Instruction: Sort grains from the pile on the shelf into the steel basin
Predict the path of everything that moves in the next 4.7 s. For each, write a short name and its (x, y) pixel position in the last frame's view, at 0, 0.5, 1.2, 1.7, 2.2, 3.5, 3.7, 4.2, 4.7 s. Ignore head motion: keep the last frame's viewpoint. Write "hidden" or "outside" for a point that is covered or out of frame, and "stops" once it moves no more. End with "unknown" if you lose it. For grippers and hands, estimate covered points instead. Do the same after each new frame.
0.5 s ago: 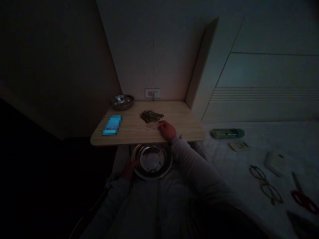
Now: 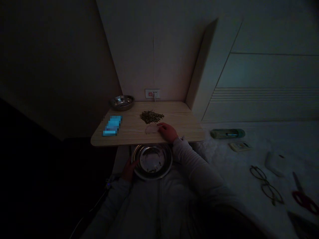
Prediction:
clear plastic scraper: (152, 128) (151, 132) (153, 132) (152, 133) (152, 134) (154, 135) (153, 133) stops

